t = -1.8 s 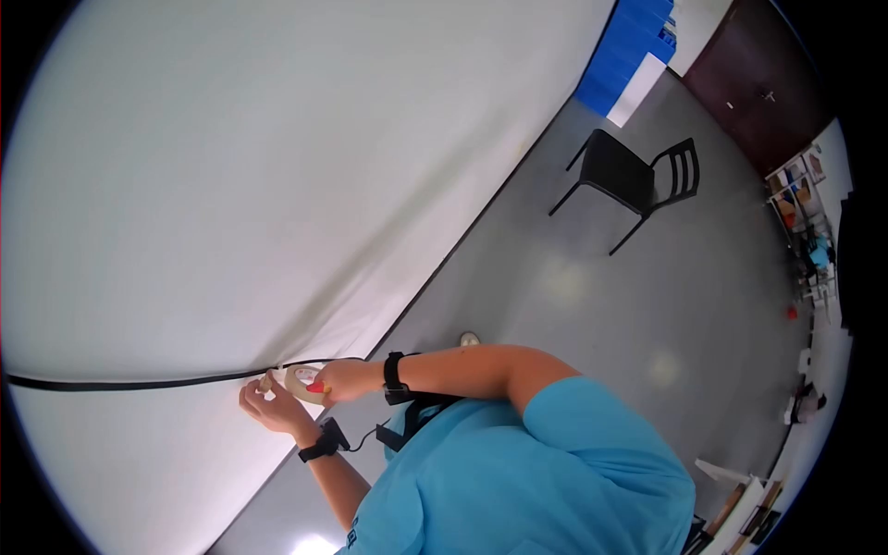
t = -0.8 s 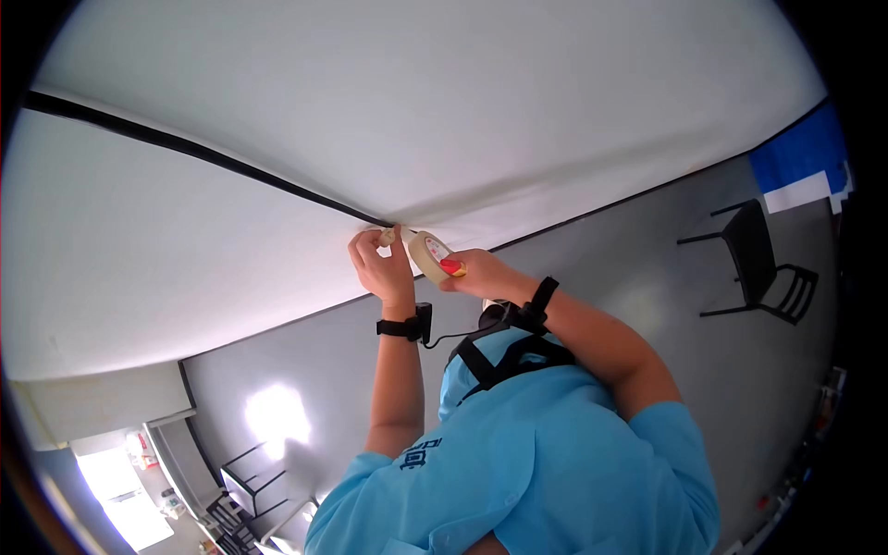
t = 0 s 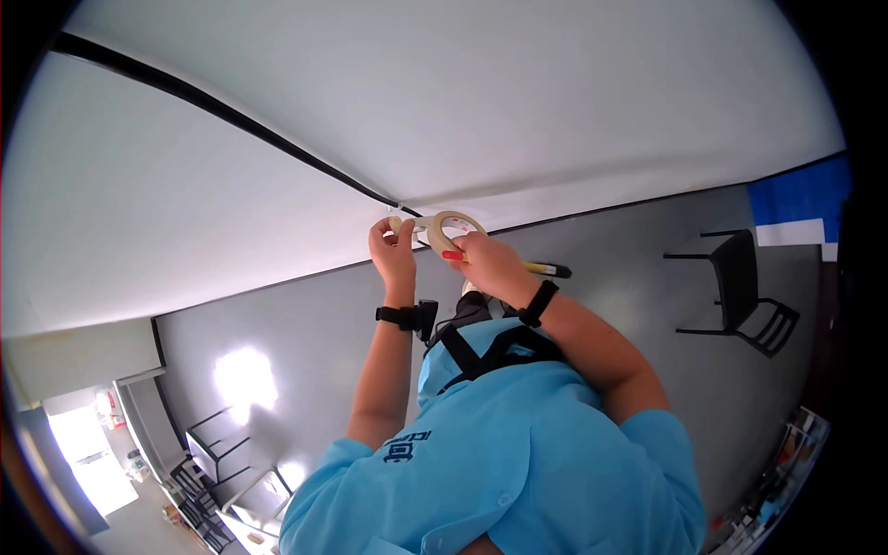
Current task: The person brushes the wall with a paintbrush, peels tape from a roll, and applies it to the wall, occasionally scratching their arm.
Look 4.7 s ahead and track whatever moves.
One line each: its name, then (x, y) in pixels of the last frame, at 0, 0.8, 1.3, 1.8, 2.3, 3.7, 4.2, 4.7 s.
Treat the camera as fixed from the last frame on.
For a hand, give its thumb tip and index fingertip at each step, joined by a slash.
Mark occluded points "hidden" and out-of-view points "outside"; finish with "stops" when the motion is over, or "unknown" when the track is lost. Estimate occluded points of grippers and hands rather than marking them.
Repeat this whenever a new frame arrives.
roll of beige masking tape: (452, 233) (447, 240) (461, 249) (460, 231) (452, 245) (619, 358) (664, 376) (706, 334)
yellow paintbrush with black bristles: (523, 266) (524, 272) (534, 273) (526, 262) (532, 273) (618, 370) (651, 401) (682, 417)
left hand: (410, 222)/(395, 222) (411, 218)/(392, 224) (425, 234)/(410, 231) (420, 220)/(406, 225) (419, 229)/(407, 237) (623, 353)/(625, 341) (666, 376)/(672, 366) (711, 326)/(712, 319)
right hand: (452, 264)/(457, 251) (447, 269)/(456, 256) (465, 274)/(471, 263) (460, 257)/(464, 240) (466, 272)/(466, 262) (602, 370)/(614, 354) (644, 396)/(652, 381) (691, 407)/(687, 402)

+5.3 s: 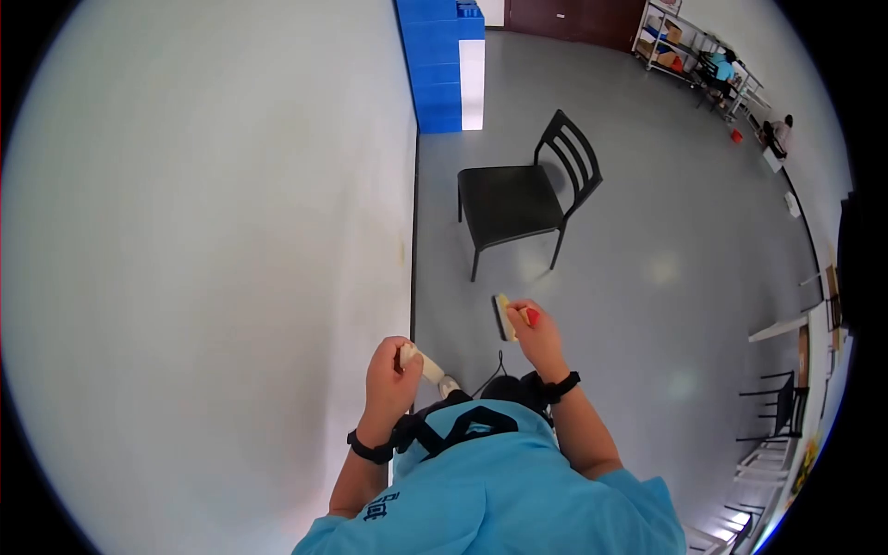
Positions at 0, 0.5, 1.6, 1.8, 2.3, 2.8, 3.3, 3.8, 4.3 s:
roll of beige masking tape: (426, 365) (412, 281) (398, 181) (397, 178) (397, 176) (412, 177) (404, 186) (407, 182) (426, 186)
yellow paintbrush with black bristles: (512, 316) (469, 212) (313, 33) (334, 81) (399, 180) outside (351, 59) (420, 189) (381, 64)
left hand: (417, 356)/(410, 346) (401, 280)/(393, 275) (394, 185)/(382, 187) (391, 185)/(380, 186) (396, 183)/(386, 182) (402, 182)/(392, 182) (395, 191)/(384, 191) (401, 187)/(391, 186) (410, 189)/(401, 185)
right hand: (512, 311)/(512, 310) (482, 195)/(474, 210) (356, 31)/(334, 40) (369, 75)/(355, 84) (411, 164)/(407, 175) outside (381, 58)/(371, 63) (430, 178)/(432, 186) (418, 60)/(403, 67)

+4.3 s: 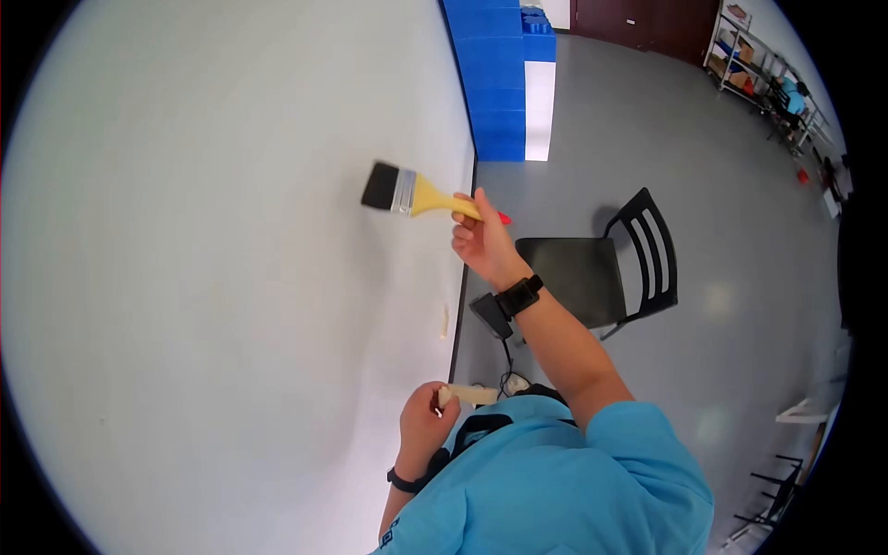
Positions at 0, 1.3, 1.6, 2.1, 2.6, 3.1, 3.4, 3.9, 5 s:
roll of beige masking tape: (472, 395) (413, 384) (427, 338) (443, 290) (457, 282) (437, 302) (433, 302) (435, 291) (438, 315)
yellow paintbrush with black bristles: (423, 196) (424, 145) (400, 39) (414, 136) (456, 230) (425, 23) (381, 25) (442, 132) (451, 221)
left hand: (453, 400)/(443, 388) (399, 393)/(393, 385) (413, 350)/(405, 342) (433, 303)/(423, 296) (441, 298)/(431, 290) (427, 315)/(416, 307) (423, 315)/(412, 309) (424, 307)/(413, 302) (424, 327)/(414, 316)
right hand: (478, 193)/(456, 200) (465, 156)/(452, 159) (418, 28)/(406, 29) (438, 136)/(432, 139) (465, 220)/(467, 229) (460, 24)/(445, 23) (417, 23)/(407, 23) (459, 135)/(456, 140) (453, 233)/(452, 227)

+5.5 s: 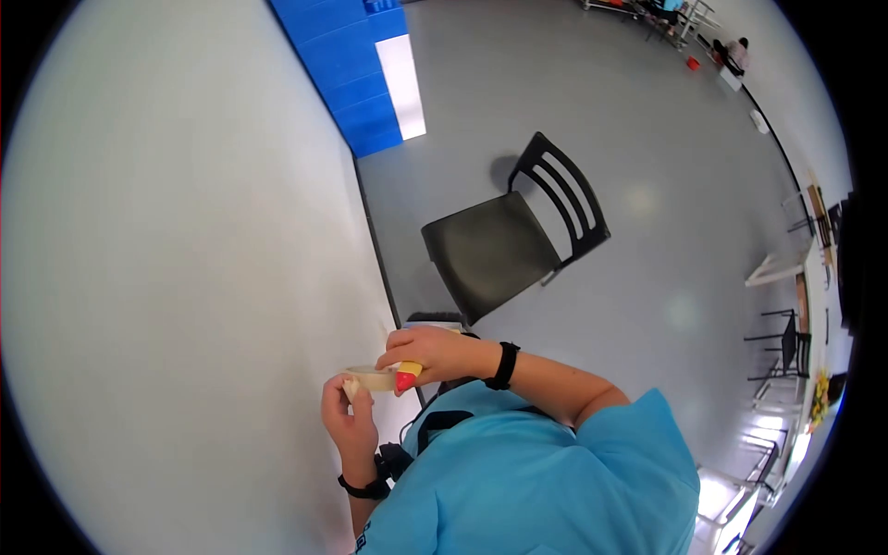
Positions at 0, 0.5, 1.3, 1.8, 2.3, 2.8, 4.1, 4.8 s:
roll of beige masking tape: (372, 379) (430, 384) (589, 395) (569, 423) (532, 454) (533, 459) stops
yellow paintbrush with black bristles: (416, 361) (481, 381) (632, 373) (617, 403) (584, 438) (585, 444) (577, 452) (578, 449)
left hand: (360, 389)/(352, 378) (433, 408)/(424, 393) (562, 426)/(555, 408) (555, 455)/(536, 445) (510, 482)/(496, 475) (515, 486)/(508, 473) (513, 485)/(504, 475) (522, 484)/(514, 474)
right hand: (403, 394)/(387, 374) (459, 416)/(451, 389) (602, 422)/(600, 404) (577, 455)/(578, 430) (539, 486)/(540, 460) (533, 491)/(543, 465) (530, 498)/(537, 474) (531, 496)/(536, 471)

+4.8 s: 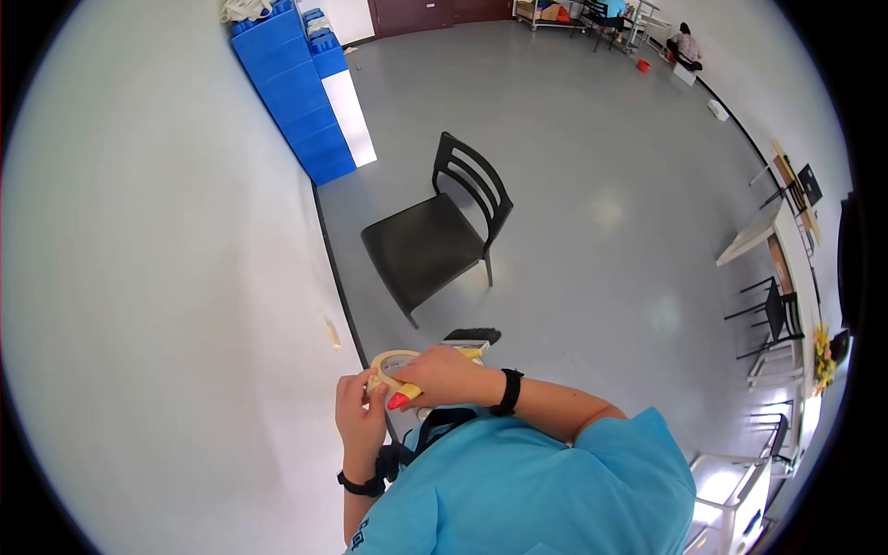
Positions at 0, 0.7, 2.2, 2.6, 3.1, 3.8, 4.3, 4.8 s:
roll of beige masking tape: (393, 369) (393, 374) (341, 340) (346, 184) (396, 233) (413, 256) (411, 261) (425, 265)
yellow paintbrush with black bristles: (451, 364) (453, 368) (400, 349) (364, 257) (371, 271) (385, 281) (385, 290) (395, 286)
left hand: (385, 386)/(376, 375) (376, 385)/(371, 374) (315, 390)/(330, 372) (410, 392)/(402, 364) (472, 416)/(470, 394) (477, 442)/(474, 434) (479, 443)/(470, 433) (451, 404)/(438, 385)
right hand: (404, 411)/(410, 386) (405, 413)/(404, 385) (377, 364)/(365, 337) (355, 193)/(352, 197) (404, 229)/(386, 239) (423, 249)/(399, 260) (416, 254)/(398, 271) (425, 254)/(414, 263)

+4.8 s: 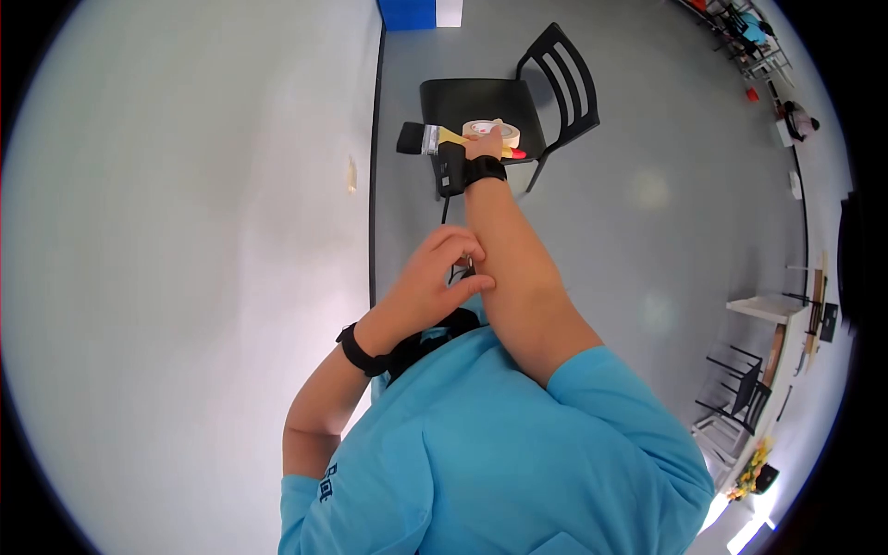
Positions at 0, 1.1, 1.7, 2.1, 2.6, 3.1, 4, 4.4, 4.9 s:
roll of beige masking tape: (491, 133) (499, 125) (496, 127) (477, 141) (468, 136) (389, 146) (416, 151) (398, 169) (415, 178)
yellow paintbrush with black bristles: (450, 142) (456, 127) (453, 130) (436, 154) (434, 169) (444, 140) (444, 126) (425, 139) (435, 147)
left hand: (487, 290)/(483, 260) (490, 303)/(490, 296) (515, 350)/(499, 328) (544, 354)/(532, 317) (555, 341)/(557, 343) (510, 277)/(501, 226) (541, 377)/(605, 349) (540, 364)/(600, 351) (542, 368)/(604, 342)
right hand: (498, 121)/(480, 127) (505, 116)/(478, 114) (501, 117)/(478, 116) (477, 127)/(467, 133) (467, 131)/(464, 137) (403, 161)/(395, 155) (436, 161)/(424, 159) (420, 178)/(412, 181) (437, 187)/(429, 190)

